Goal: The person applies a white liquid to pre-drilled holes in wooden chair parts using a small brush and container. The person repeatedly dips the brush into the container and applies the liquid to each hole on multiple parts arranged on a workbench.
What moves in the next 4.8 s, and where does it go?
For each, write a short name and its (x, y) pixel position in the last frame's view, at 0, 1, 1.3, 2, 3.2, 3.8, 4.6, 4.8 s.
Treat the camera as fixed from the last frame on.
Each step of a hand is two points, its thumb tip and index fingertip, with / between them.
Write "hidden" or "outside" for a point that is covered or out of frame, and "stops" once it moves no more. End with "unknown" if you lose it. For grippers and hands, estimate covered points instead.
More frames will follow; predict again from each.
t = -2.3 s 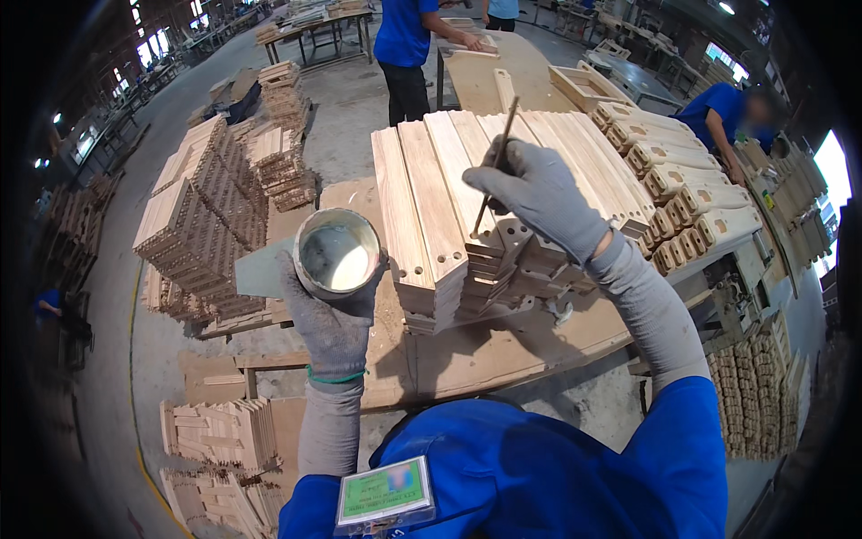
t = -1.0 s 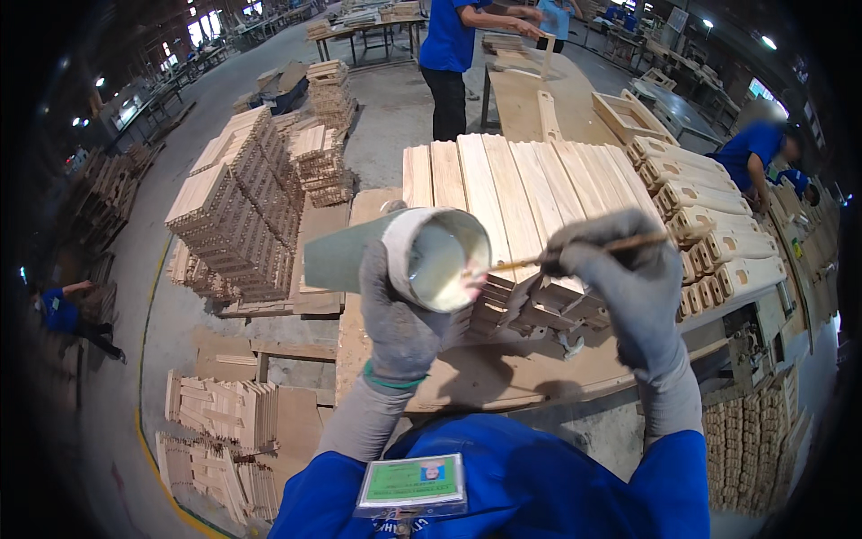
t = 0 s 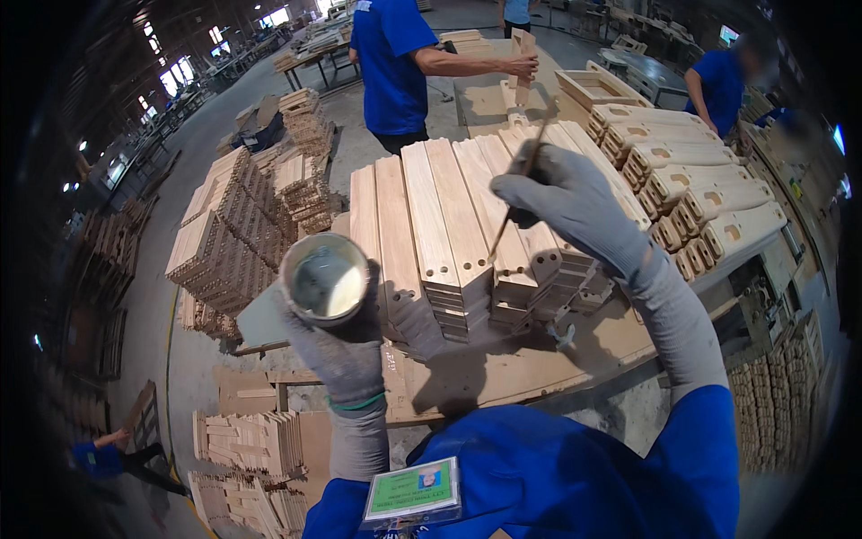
round white glue cup with flat grey-green blade: (325, 279) (305, 292) (317, 283) (438, 257) (385, 261) (385, 259) (441, 251) (450, 253)
thin wooden brush: (521, 179) (468, 192) (468, 193) (556, 342) (524, 201) (519, 202) (584, 323) (578, 359)
left hand: (283, 296)/(309, 258) (269, 308)/(282, 269) (269, 300)/(294, 258) (375, 268)/(394, 210) (334, 269)/(352, 235) (326, 268)/(357, 231) (375, 259)/(411, 211) (387, 267)/(408, 209)
right hand: (501, 181)/(513, 187) (447, 212)/(482, 209) (448, 209)/(481, 206) (551, 359)/(550, 351) (506, 219)/(525, 212) (499, 223)/(513, 214) (543, 336)/(553, 317) (550, 364)/(559, 358)

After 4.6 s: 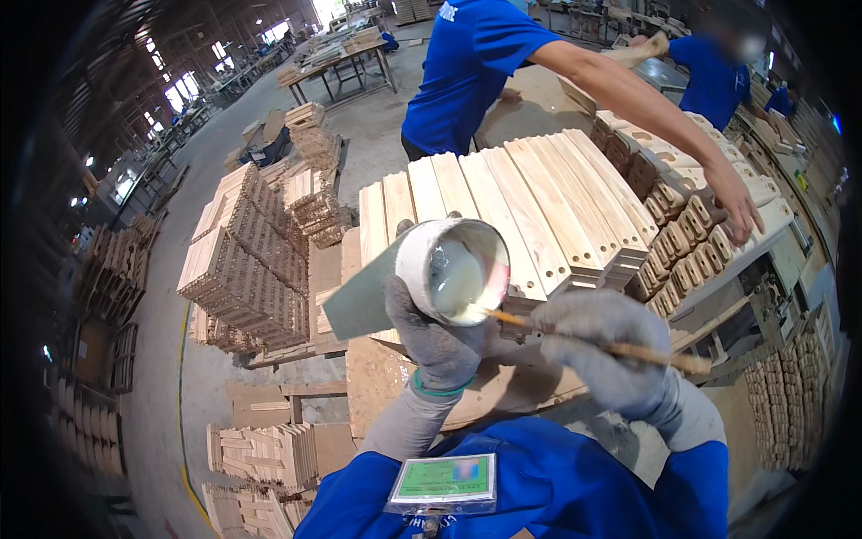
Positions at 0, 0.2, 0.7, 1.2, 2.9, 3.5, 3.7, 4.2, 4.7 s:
round white glue cup with flat grey-green blade: (450, 271) (459, 273) (455, 272) (400, 262) (486, 269) (492, 260) (469, 256) (441, 262) (445, 262)
thin wooden brush: (593, 340) (587, 375) (589, 337) (593, 194) (600, 302) (623, 329) (639, 190) (606, 189) (606, 190)
left hand: (385, 281)/(419, 231) (397, 289)/(416, 229) (403, 294)/(417, 239) (405, 281)/(382, 238) (440, 282)/(448, 220) (446, 270)/(458, 220) (418, 261)/(439, 224) (387, 271)/(409, 234) (406, 269)/(411, 234)
right hand: (552, 354)/(562, 335) (560, 380)/(569, 374) (564, 345)/(574, 325) (576, 193)/(589, 203) (579, 314)/(578, 305) (603, 336)/(614, 313) (620, 191)/(622, 197) (590, 193)/(605, 201) (595, 201)/(598, 207)

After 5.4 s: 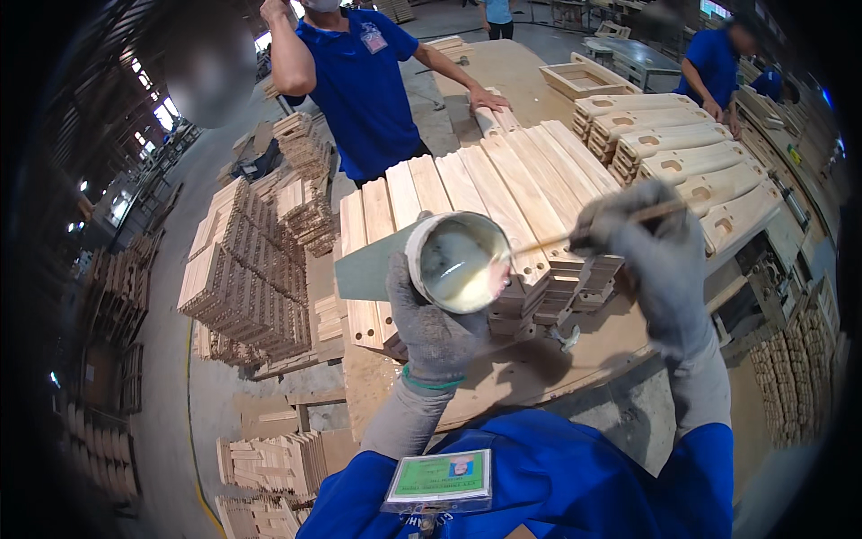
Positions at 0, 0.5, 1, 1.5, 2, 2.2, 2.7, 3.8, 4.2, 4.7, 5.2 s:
round white glue cup with flat grey-green blade: (455, 263) (471, 266) (437, 265) (430, 263) (449, 259) (471, 253) (482, 261) (462, 259) (460, 260) (471, 255) (498, 263)
thin wooden brush: (590, 232) (602, 293) (608, 173) (614, 176) (605, 178) (630, 169) (595, 351) (630, 174) (633, 171) (631, 172) (642, 291)
left hand: (402, 268)/(432, 228) (425, 277)/(439, 233) (395, 269)/(415, 235) (377, 267)/(407, 233) (454, 274)/(428, 233) (483, 272)/(446, 228) (447, 270)/(447, 222) (480, 274)/(446, 232) (422, 261)/(438, 231) (470, 268)/(447, 228) (525, 283)/(462, 227)
right hand: (598, 221)/(597, 212) (593, 296)/(596, 278) (590, 178)/(604, 182) (598, 183)/(615, 187) (592, 182)/(602, 185) (619, 164)/(618, 167) (589, 368)/(599, 357) (617, 172)/(629, 177) (619, 176)/(635, 177) (617, 174)/(631, 181) (628, 299)/(639, 280)

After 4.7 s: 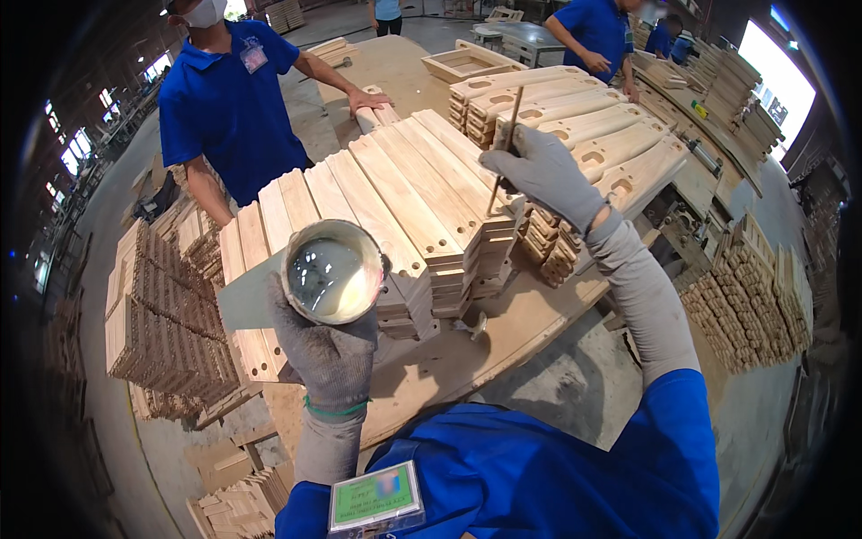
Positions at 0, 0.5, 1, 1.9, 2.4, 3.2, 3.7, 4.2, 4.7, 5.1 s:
round white glue cup with flat grey-green blade: (333, 272) (361, 276) (376, 268) (335, 263) (344, 256) (399, 238) (419, 248) (395, 258) (358, 266) (294, 302)
thin wooden brush: (505, 150) (513, 283) (532, 282) (532, 130) (516, 136) (536, 133) (549, 232) (540, 338) (571, 162) (562, 152)
left hand: (332, 287)/(305, 248) (395, 291)/(317, 245) (390, 280)/(342, 234) (300, 273)/(315, 234) (381, 269)/(322, 228) (416, 261)/(364, 221) (436, 271)/(384, 214) (358, 267)/(361, 211) (381, 285)/(307, 246) (326, 308)/(259, 280)
right hand: (487, 155)/(507, 159) (497, 295)/(508, 271) (524, 280)/(524, 268) (517, 130)/(530, 134) (503, 142)/(517, 141) (524, 138)/(537, 143) (520, 246)/(517, 225) (527, 367)/(544, 360) (585, 144)/(580, 145) (564, 138)/(559, 141)

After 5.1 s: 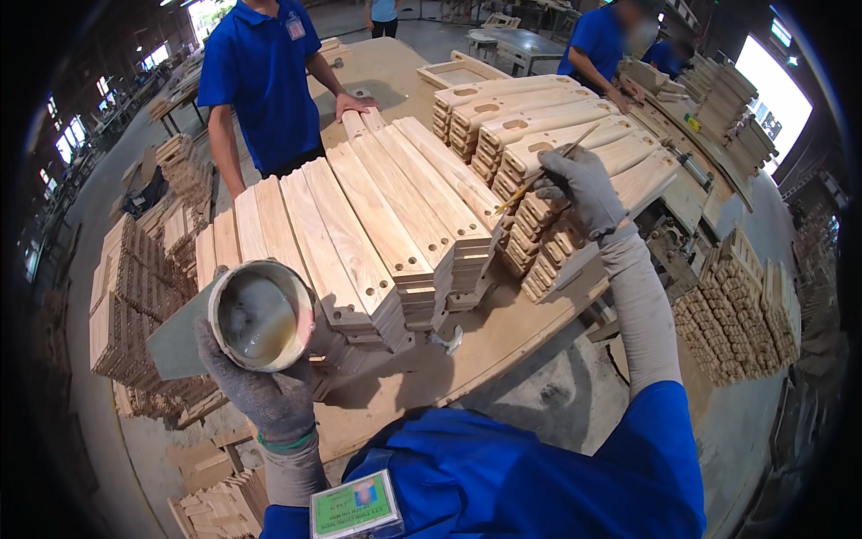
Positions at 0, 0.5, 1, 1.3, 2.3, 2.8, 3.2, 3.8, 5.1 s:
round white glue cup with flat grey-green blade: (260, 317) (252, 322) (240, 328) (233, 334) (192, 364) (173, 383) (167, 391) (164, 391) (179, 400)
thin wooden brush: (547, 167) (531, 190) (508, 208) (496, 216) (439, 275) (389, 282) (388, 293) (378, 322) (273, 463)
left hand: (292, 323)/(225, 294) (265, 325)/(210, 295) (208, 344)/(199, 302) (183, 357)/(191, 311) (157, 386)/(154, 345) (137, 409)/(138, 362) (134, 417)/(136, 370) (129, 411)/(134, 370) (151, 423)/(150, 356)
right hand: (550, 153)/(545, 154) (541, 170)/(535, 175) (517, 189)/(511, 195) (509, 198)/(502, 202) (460, 259)/(455, 257) (403, 270)/(403, 263) (405, 284)/(403, 279) (388, 316)/(388, 308) (276, 484)/(280, 478)

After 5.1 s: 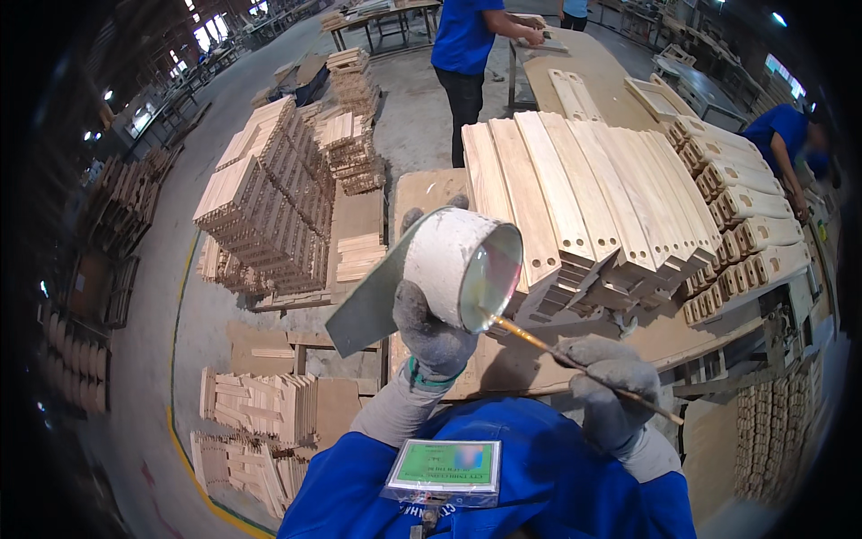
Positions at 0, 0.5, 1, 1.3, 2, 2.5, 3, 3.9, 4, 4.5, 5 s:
round white glue cup with flat grey-green blade: (461, 268) (410, 249) (401, 249) (391, 251) (492, 288) (717, 379) (780, 396) (793, 268) (784, 254) (808, 229) (806, 219)
thin wooden brush: (582, 368) (636, 241) (622, 249) (603, 257) (640, 342) (746, 442) (776, 457) (826, 305) (821, 287) (828, 251) (825, 264)
left hand: (395, 282)/(422, 203) (348, 258)/(373, 219) (341, 261)/(362, 225) (335, 261)/(357, 223) (430, 300)/(450, 242) (710, 380)/(718, 315) (786, 384)/(786, 357) (795, 253)/(787, 235) (791, 239)/(773, 216) (819, 237)/(794, 205) (813, 224)/(796, 197)
right hand: (575, 392)/(576, 387) (654, 225)/(644, 231) (638, 233)/(631, 239) (622, 242)/(618, 244) (616, 363)/(627, 347) (732, 439)/(741, 432) (773, 448)/(782, 445) (821, 303)/(822, 296) (817, 286)/(819, 276) (824, 258)/(829, 250) (820, 272)/(825, 264)

